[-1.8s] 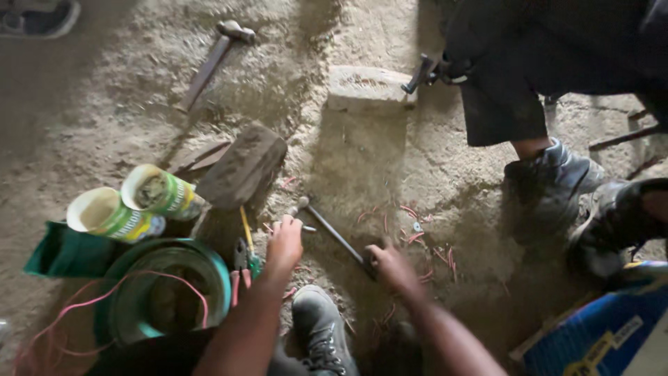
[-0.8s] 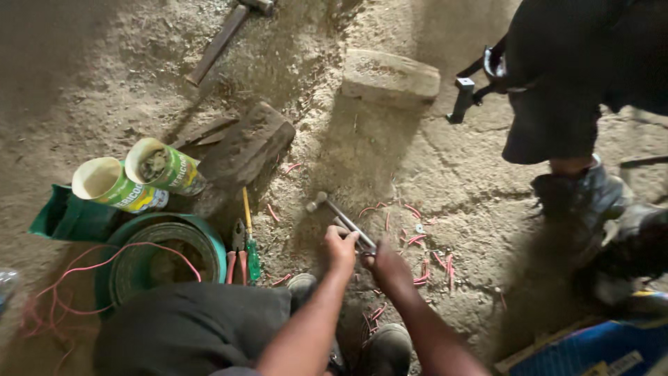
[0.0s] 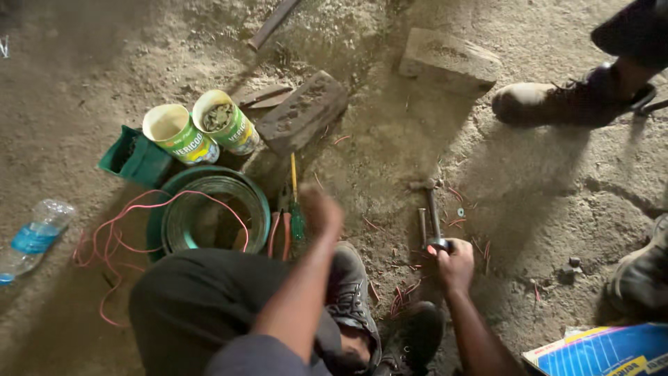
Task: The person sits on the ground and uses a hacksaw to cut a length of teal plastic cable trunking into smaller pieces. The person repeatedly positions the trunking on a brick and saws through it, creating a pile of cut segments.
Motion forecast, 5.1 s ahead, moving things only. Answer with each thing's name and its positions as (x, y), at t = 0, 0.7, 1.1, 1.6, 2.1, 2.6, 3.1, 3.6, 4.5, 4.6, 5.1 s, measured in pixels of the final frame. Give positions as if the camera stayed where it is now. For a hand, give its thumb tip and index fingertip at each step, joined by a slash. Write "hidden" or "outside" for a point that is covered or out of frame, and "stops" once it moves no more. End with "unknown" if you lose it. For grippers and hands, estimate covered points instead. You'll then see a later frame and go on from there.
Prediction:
dark pitted brick: (303, 113) (303, 113) (303, 113) (303, 113) (303, 113) (303, 113) (303, 113) (330, 106) (354, 172) (356, 171) (361, 160)
small ball-peen hammer: (433, 212) (438, 210) (451, 214) (460, 216) (465, 206) (470, 218) stops
short metal punch: (423, 227) (430, 222) (442, 222) (455, 223) hidden hidden hidden hidden hidden hidden hidden
small tape ring: (438, 247) (433, 244) (446, 245) (459, 243) (487, 241) (490, 242) hidden hidden hidden hidden hidden
yellow screwdriver with green handle: (295, 198) (307, 199) (316, 191) (408, 167) (442, 179) (435, 205) (450, 227) stops
red-handled pliers: (281, 222) (310, 254) (323, 235) (416, 226) (462, 236) (464, 243) (470, 250) stops
long metal shears: (261, 98) (261, 98) (261, 98) (261, 98) (261, 98) (261, 98) (261, 98) (261, 98) (261, 98) (280, 117) (278, 107)
left hand: (316, 191)/(307, 186) (313, 227)/(295, 226) (322, 220)/(316, 216) (412, 209)/(411, 198) (459, 218)/(449, 210) (446, 243)/(439, 233) (340, 136)/(332, 132) (335, 133)/(300, 99) (290, 132)/(283, 119) (279, 126)/(275, 114) (266, 107)/(260, 99)
right hand: (443, 251)/(446, 244) (426, 240)/(448, 231) (439, 243)/(461, 240) (456, 243)/(472, 242) (478, 243)/(480, 241) (483, 242)/(494, 243) (483, 233)/(507, 224) (505, 263)/(499, 235) (336, 207)/(341, 173) (335, 202)/(342, 164) (339, 193)/(347, 157)

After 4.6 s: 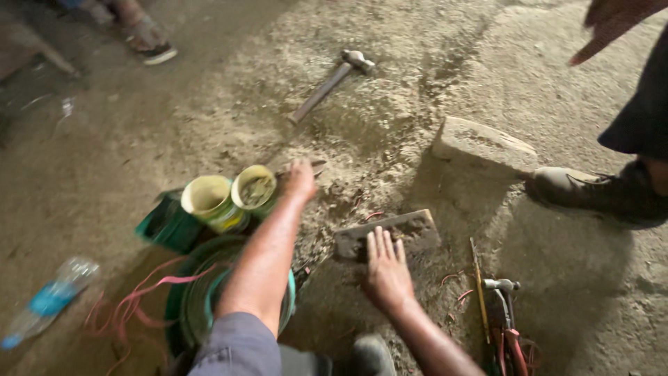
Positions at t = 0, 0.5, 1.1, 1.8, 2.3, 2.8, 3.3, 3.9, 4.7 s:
dark pitted brick: (386, 236) (395, 217) (399, 223) (389, 246) stops
long metal shears: (309, 168) (306, 156) (357, 21) (423, 293) (420, 298) (409, 289) (404, 287) (404, 295) (417, 297)
left hand: (306, 176)/(303, 164) (295, 155)/(288, 147) (367, 49)/(351, 31) (432, 254)/(418, 249) (405, 269)/(406, 256) (395, 268)/(397, 247) (390, 273)/(396, 253) (393, 273)/(401, 267) (309, 227)/(311, 222)
right hand: (363, 271)/(373, 229) (367, 259)/(378, 220) (382, 253)/(378, 222) outside/(444, 349) outside/(422, 364) outside/(441, 350) outside/(432, 348) outside/(429, 350) outside/(439, 353)

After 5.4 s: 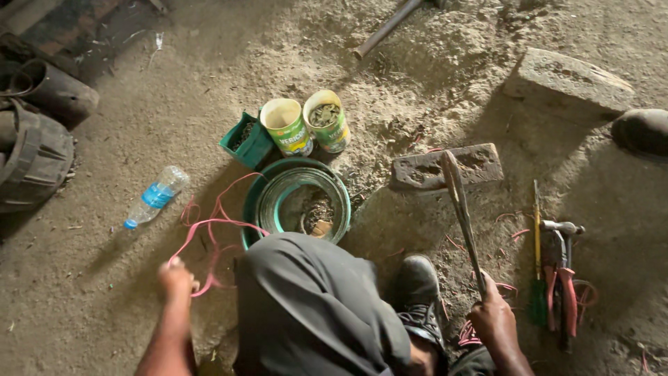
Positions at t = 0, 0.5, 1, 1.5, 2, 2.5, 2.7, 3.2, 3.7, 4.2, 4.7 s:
long metal shears: (463, 219) (474, 219) (471, 220) (475, 217) (480, 210) (488, 200) (488, 202) (476, 222) stops
tangled pink wire: (204, 240) (209, 240) (214, 216) (158, 240) (177, 248) stops
teal plastic strip: (259, 183) (259, 183) (259, 183) (259, 183) (257, 195) (245, 166) (220, 152) (484, 127) (573, 250) (548, 236) (514, 271)
coil of green strapping: (303, 205) (303, 205) (303, 205) (303, 205) (303, 205) (303, 205) (303, 205) (303, 205) (312, 211) (281, 227) (291, 229)
green box of nails: (247, 140) (247, 140) (247, 140) (247, 140) (247, 140) (247, 140) (247, 140) (247, 140) (247, 140) (247, 140) (257, 125)
left hand: (182, 264)/(180, 264) (201, 255)/(180, 247) (211, 208)/(218, 213) (144, 239)/(139, 239) (283, 239)/(257, 243) (206, 230)/(203, 235) (155, 197)/(142, 197) (471, 78)/(411, 66) (317, 240)/(312, 219) (289, 254)/(278, 252) (268, 145)/(252, 130)
right hand: (482, 304)/(483, 271) (484, 302)/(482, 272) (481, 294)/(483, 272) (481, 297)/(481, 270) (484, 295)/(483, 268) (492, 290)/(491, 264) (485, 275)/(512, 245) (434, 137)/(437, 124) outside (648, 202)/(611, 197) (629, 229)/(604, 227)

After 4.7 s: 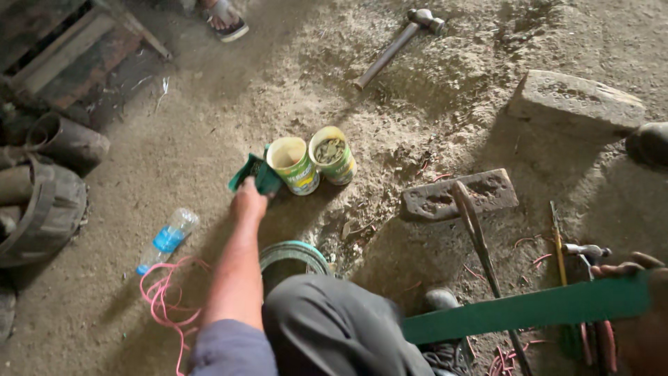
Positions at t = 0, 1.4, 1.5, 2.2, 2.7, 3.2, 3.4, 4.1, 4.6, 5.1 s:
teal plastic strip: (532, 310) (555, 292) (561, 294) (563, 290) (561, 278) (608, 235) (539, 221) (525, 204) (466, 140) (500, 150)
green can, near-empty: (293, 165) (276, 169) (262, 184) (247, 188) stops
green can of washers: (333, 155) (333, 155) (333, 155) (352, 148) (304, 171) (293, 188) (288, 185) stops
left hand: (268, 193)/(251, 179) (284, 177)/(273, 182) (271, 189)/(261, 192) (349, 158)/(349, 153) (307, 183)/(300, 180) (300, 198)/(291, 189) (444, 191)/(428, 171) (532, 227)/(516, 200) (433, 178)/(421, 156) (470, 188)/(460, 163)
right hand: (652, 264)/(624, 262) (639, 258)/(621, 255) (651, 260)/(628, 255) (644, 257)/(623, 247) (622, 247)/(607, 238) (663, 206)/(616, 197) (585, 204)/(531, 197) (579, 184)/(574, 175) (511, 297)/(524, 292) (533, 344)/(534, 333)

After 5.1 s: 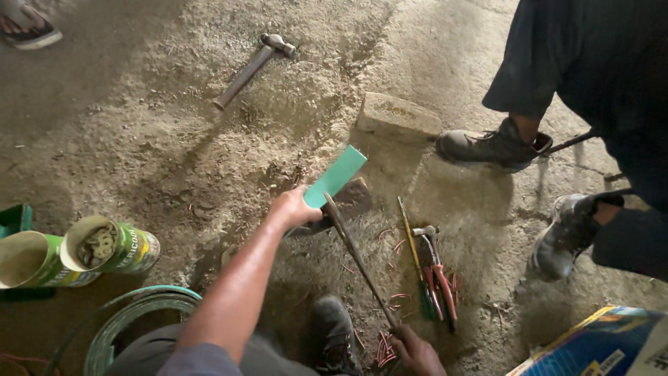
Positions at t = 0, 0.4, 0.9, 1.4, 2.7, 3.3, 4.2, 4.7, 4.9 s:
long metal shears: (357, 257) (358, 256) (357, 260) (355, 262) (351, 270) (343, 270) (354, 265) (353, 266) (352, 254)
teal plastic strip: (334, 178) (335, 185) (354, 209) (361, 213) (356, 219) (353, 219) (359, 218) (358, 217) (361, 211)
left hand: (316, 216)/(308, 191) (318, 224)/(305, 190) (331, 239)/(323, 223) (338, 249)/(327, 232) (333, 254)/(319, 240) (329, 250)/(316, 239) (333, 252)/(324, 240) (333, 250)/(324, 238) (339, 248)/(322, 237)
right hand: (392, 342)/(393, 331) (399, 342)/(399, 331) (398, 346)/(397, 334) (398, 348)/(396, 333) (388, 348)/(388, 334) (383, 342)/(377, 334) (404, 355)/(398, 336) (398, 346)/(391, 324) (387, 345)/(383, 320)

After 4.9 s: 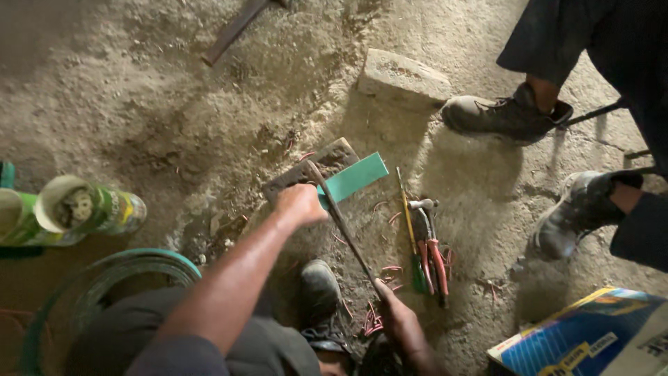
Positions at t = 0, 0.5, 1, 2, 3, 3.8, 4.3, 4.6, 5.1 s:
teal plastic strip: (351, 181) (351, 182) (351, 189) (357, 192) (358, 194) (360, 200) (341, 222) (361, 238) (368, 223)
left hand: (328, 220)/(311, 209) (315, 215)/(309, 205) (314, 216)/(308, 203) (324, 219)/(315, 212) (327, 228)/(321, 220) (327, 228)/(322, 223) (339, 237)/(330, 222) (357, 260)/(344, 231) (340, 261)/(331, 215)

